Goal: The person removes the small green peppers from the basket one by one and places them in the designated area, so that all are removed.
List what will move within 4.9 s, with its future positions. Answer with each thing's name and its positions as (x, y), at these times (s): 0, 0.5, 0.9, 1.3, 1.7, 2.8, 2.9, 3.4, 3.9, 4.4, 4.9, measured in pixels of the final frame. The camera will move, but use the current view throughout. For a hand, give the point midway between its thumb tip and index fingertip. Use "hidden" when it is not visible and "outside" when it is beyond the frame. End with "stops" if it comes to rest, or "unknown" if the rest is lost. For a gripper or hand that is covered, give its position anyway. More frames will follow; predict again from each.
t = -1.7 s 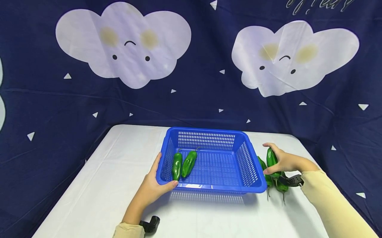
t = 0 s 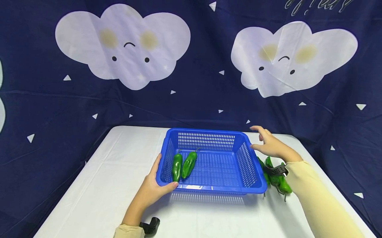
green pepper: (189, 165) (189, 165) (189, 165) (189, 165) (189, 164) (200, 166) stops
right hand: (251, 138) (224, 133) (202, 139) (189, 147) (186, 158) (195, 164) stops

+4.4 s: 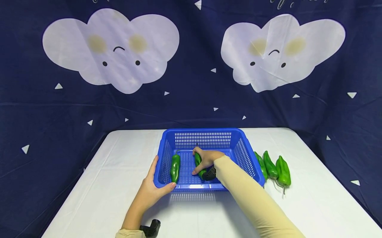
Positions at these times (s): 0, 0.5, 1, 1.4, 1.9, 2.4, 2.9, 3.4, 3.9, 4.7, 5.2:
green pepper: (200, 165) (200, 166) (200, 165) (200, 164) (204, 153) (222, 146) (252, 146) (271, 150) (276, 158) (276, 163) (276, 163)
right hand: (193, 165) (193, 165) (193, 166) (194, 165) (197, 152) (215, 144) (245, 143) (264, 146) (269, 157) (262, 147) (238, 130)

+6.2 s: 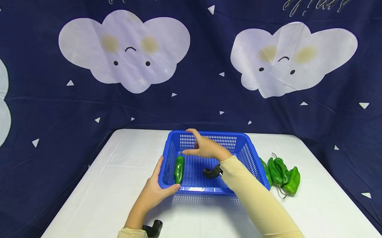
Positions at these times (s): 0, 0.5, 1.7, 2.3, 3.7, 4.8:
right hand: (185, 142) (176, 151) (174, 165) (175, 167) (177, 171) (180, 165)

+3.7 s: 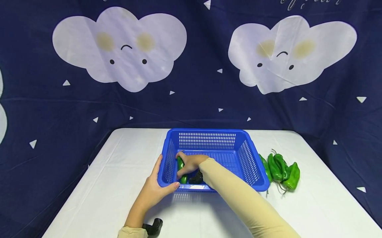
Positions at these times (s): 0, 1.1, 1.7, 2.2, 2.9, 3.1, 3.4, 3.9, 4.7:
green pepper: (181, 169) (185, 166) (189, 158) (206, 146) (248, 140) (263, 146) (288, 155) (309, 170) (305, 179)
right hand: (177, 169) (180, 163) (183, 155) (200, 144) (242, 136) (257, 140) (281, 149) (304, 165) (299, 173)

